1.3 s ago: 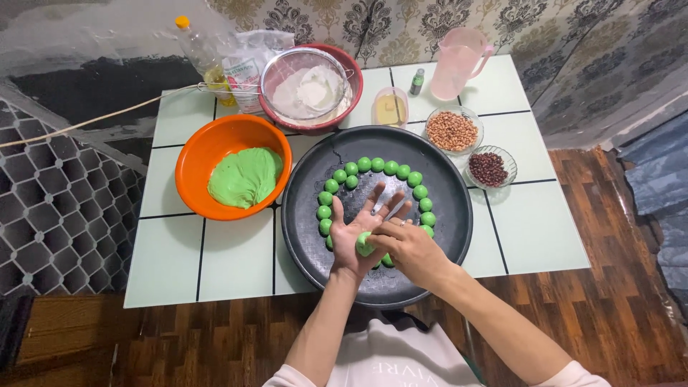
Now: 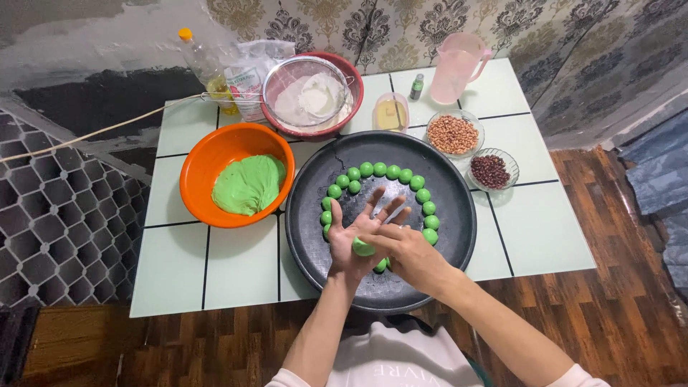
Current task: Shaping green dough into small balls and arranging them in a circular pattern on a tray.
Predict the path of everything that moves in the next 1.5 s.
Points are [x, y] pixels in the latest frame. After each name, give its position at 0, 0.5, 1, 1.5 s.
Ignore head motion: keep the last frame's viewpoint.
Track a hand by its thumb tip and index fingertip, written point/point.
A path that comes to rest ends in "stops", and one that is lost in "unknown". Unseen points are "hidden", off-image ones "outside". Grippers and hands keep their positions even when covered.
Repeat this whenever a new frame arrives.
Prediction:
right hand: [388, 249]/[362, 244] [381, 248]/[364, 245] [373, 249]/[364, 245] [381, 251]/[365, 246]

